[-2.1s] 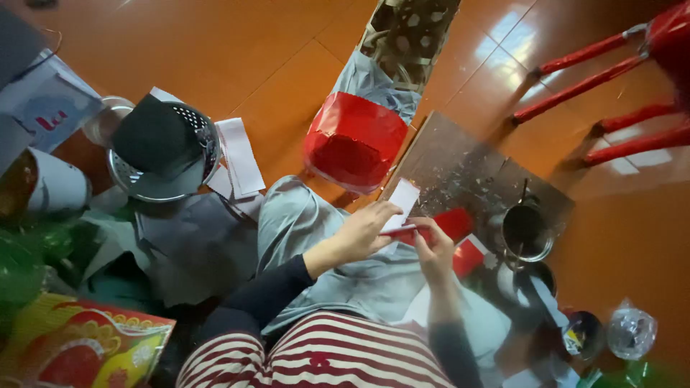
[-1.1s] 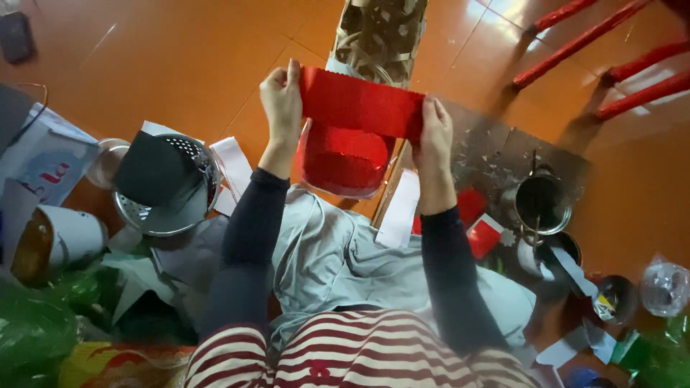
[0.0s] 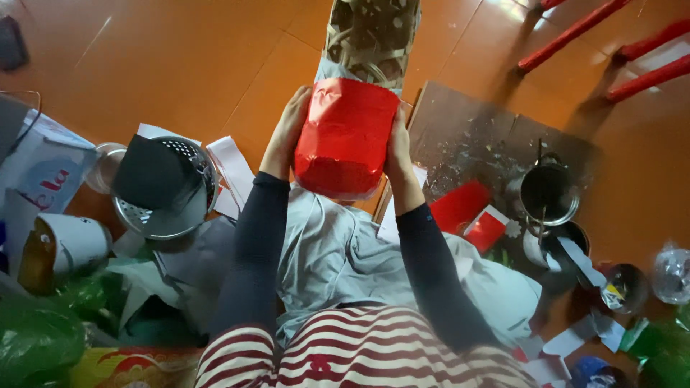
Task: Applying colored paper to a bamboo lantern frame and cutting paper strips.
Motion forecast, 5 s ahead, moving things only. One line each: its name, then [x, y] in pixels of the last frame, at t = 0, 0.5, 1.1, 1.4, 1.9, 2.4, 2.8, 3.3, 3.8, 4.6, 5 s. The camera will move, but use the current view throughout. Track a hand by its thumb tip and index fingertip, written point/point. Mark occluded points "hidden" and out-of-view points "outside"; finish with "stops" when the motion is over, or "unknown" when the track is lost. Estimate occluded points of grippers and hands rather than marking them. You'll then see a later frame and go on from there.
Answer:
bamboo horse frame partly covered in red paper: [356, 92] [372, 92] [368, 111] stops
red paper strip with white back: [389, 219] [389, 219] [389, 219] [389, 219] [401, 188] [396, 190] [399, 190] [399, 192] [404, 189] [405, 195] [394, 198]
thin glue brush: [542, 219] [542, 219] [542, 219] [537, 204] [513, 191] [498, 193] [413, 197] [403, 217] [416, 259] [446, 198] [482, 201]
left hand: [311, 98]/[321, 95] [298, 107]/[308, 86] [251, 139]/[259, 149] [358, 221]/[355, 213] [379, 221]/[366, 204] [382, 224]/[387, 216] [384, 222]/[391, 217] [382, 218]/[389, 219] [386, 214]/[397, 214] [382, 221]/[395, 224] [380, 209]/[394, 211]
right hand: [401, 106]/[375, 99] [402, 124]/[409, 96] [437, 153]/[447, 139] [507, 216]/[526, 210] [501, 218]/[510, 207] [496, 218]/[486, 217] [430, 225]/[425, 212] [421, 242]/[417, 233] [433, 282]/[433, 283] [450, 219]/[451, 203] [476, 208]/[480, 195]

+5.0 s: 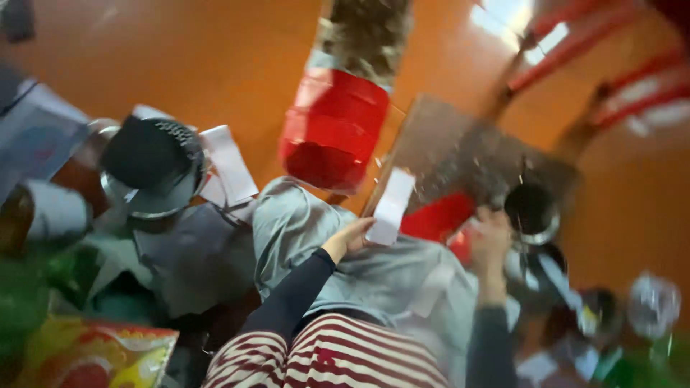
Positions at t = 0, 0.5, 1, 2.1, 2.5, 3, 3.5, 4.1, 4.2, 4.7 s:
bamboo horse frame partly covered in red paper: [347, 92] [347, 92] [347, 92] [347, 92] [381, 64] [378, 69] [376, 64] [363, 68] stops
red paper strip with white back: [391, 206] [385, 215] [394, 213] [375, 67] [377, 75] [378, 74] [377, 65] [365, 60] stops
red paper strip with white back: hidden [398, 206] [398, 206] [398, 206] [398, 206] [398, 206] [398, 206] [398, 206] [401, 191] [393, 197]
thin glue brush: [478, 219] [535, 231] stops
left hand: [375, 215]/[389, 219] [383, 207]/[393, 209] [404, 220]/[403, 203] [308, 24]/[319, 45] [328, 43]/[329, 60] [333, 52]/[343, 50] [326, 50]/[337, 31] [286, 81]/[294, 73] [289, 140]/[290, 151] [392, 209]/[398, 223]
right hand: [472, 226]/[477, 213] [395, 242]/[386, 233] [412, 222]/[411, 211] [438, 82]/[428, 83] [426, 95]/[417, 96] [419, 97]/[398, 82] [423, 93]/[416, 67] [386, 154]/[386, 149] [381, 209]/[389, 197] [388, 213]/[389, 221]

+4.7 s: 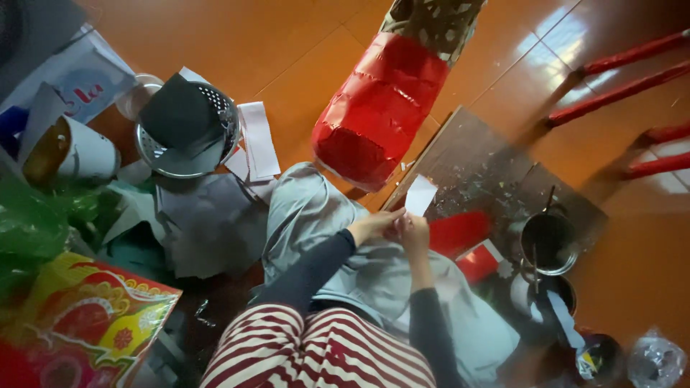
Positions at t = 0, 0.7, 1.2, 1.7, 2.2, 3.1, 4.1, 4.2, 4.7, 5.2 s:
red paper strip with white back: [418, 199] [408, 209] [409, 207] [424, 195] [432, 201] [449, 194] [445, 204] [447, 203] [444, 209] [481, 214]
thin glue brush: [536, 264] [549, 253] [536, 242] [543, 233] [471, 228] [452, 229] [491, 185] [498, 189] [593, 238] [676, 236]
left hand: [407, 212]/[410, 227] [396, 213]/[398, 221] [396, 224]/[397, 222] [415, 216]/[428, 208] [404, 224]/[409, 220] [412, 216]/[420, 220] [400, 223]/[406, 227] [403, 221]/[411, 227] [400, 218]/[408, 223] [438, 223]/[440, 199]
right hand: [403, 215]/[402, 222] [543, 264]/[557, 268] [520, 271]/[513, 272] [534, 256]/[525, 252] [471, 252]/[464, 245] [436, 284]/[434, 269] [440, 221]/[441, 205] [443, 225]/[444, 208] [550, 265]/[553, 256] [450, 222]/[450, 216]

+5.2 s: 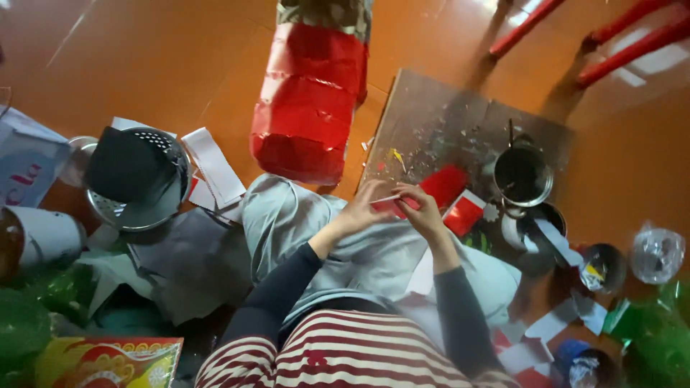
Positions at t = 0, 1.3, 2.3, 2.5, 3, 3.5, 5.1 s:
bamboo horse frame partly covered in red paper: [315, 70] [334, 63] [313, 130] [315, 132] [315, 134] [313, 127] [311, 29]
red paper strip with white back: [386, 200] [338, 50] [322, 136] [320, 143] [319, 137] [317, 132] hidden
left hand: [385, 207]/[381, 182] [282, 8]/[281, 36] [265, 120]/[293, 107] [268, 130]/[294, 118] [275, 137]/[300, 126] [281, 144]/[294, 128] [279, 116]/[280, 103]
right hand: [397, 202]/[395, 196] [395, 56]/[385, 53] [381, 124]/[376, 97] [375, 132]/[374, 106] [381, 125]/[372, 98] [366, 142]/[362, 102] [322, 12]/[323, 4]

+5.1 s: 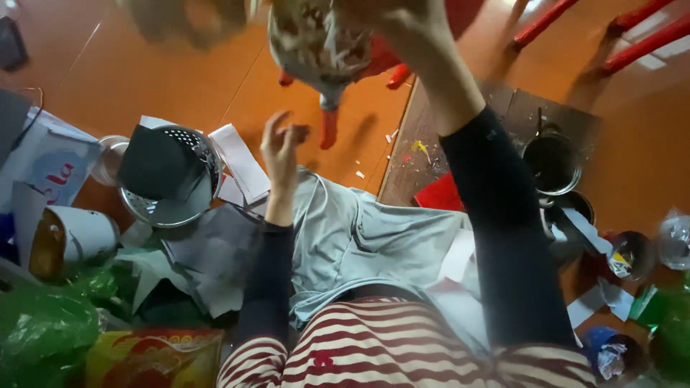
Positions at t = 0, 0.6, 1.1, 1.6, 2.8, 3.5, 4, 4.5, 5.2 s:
bamboo horse frame partly covered in red paper: [329, 38] [354, 89] [369, 80] [352, 71] [355, 59] [338, 62] [343, 38] [348, 38] [351, 31]
left hand: [296, 124]/[297, 110] [320, 136]/[306, 110] [322, 124]/[315, 113] [318, 121]/[312, 107] [316, 112]/[292, 67] [315, 117]/[253, 72] [352, 122]/[350, 74] [359, 123]/[344, 80] [352, 120]/[351, 80]
right hand: [341, 24]/[342, 15] [399, 91]/[403, 58] [381, 127]/[379, 115] [383, 107]/[397, 54] unknown

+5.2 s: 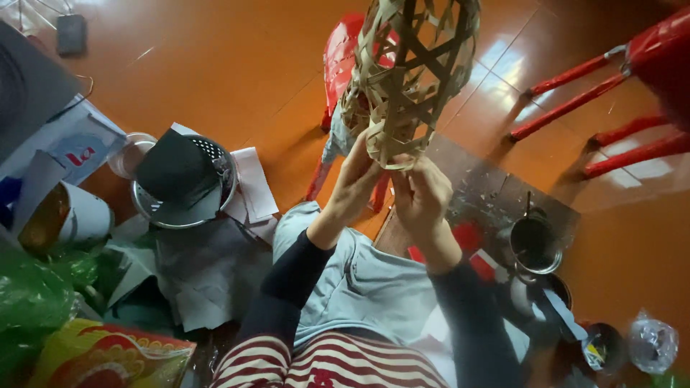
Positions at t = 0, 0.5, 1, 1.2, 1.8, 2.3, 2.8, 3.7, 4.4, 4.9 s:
bamboo horse frame partly covered in red paper: [388, 92] [389, 83] [389, 97] [392, 99] [392, 88] [390, 92] [326, 117] stops
left hand: [381, 158]/[386, 127] [383, 159]/[385, 126] [383, 160]/[384, 126] [383, 160]/[385, 125] [381, 160]/[383, 126] [381, 163]/[387, 131] [378, 214]/[389, 209] [363, 282]/[358, 282] [369, 264]/[368, 261] [371, 250]/[374, 250]
right hand: [395, 165]/[401, 164] [395, 168]/[402, 160] [391, 165]/[426, 148] [392, 163]/[433, 144] [392, 164]/[407, 147] [393, 167]/[410, 147] [412, 238]/[414, 229] [431, 272]/[433, 270] [413, 274]/[415, 256] [403, 269]/[420, 254]

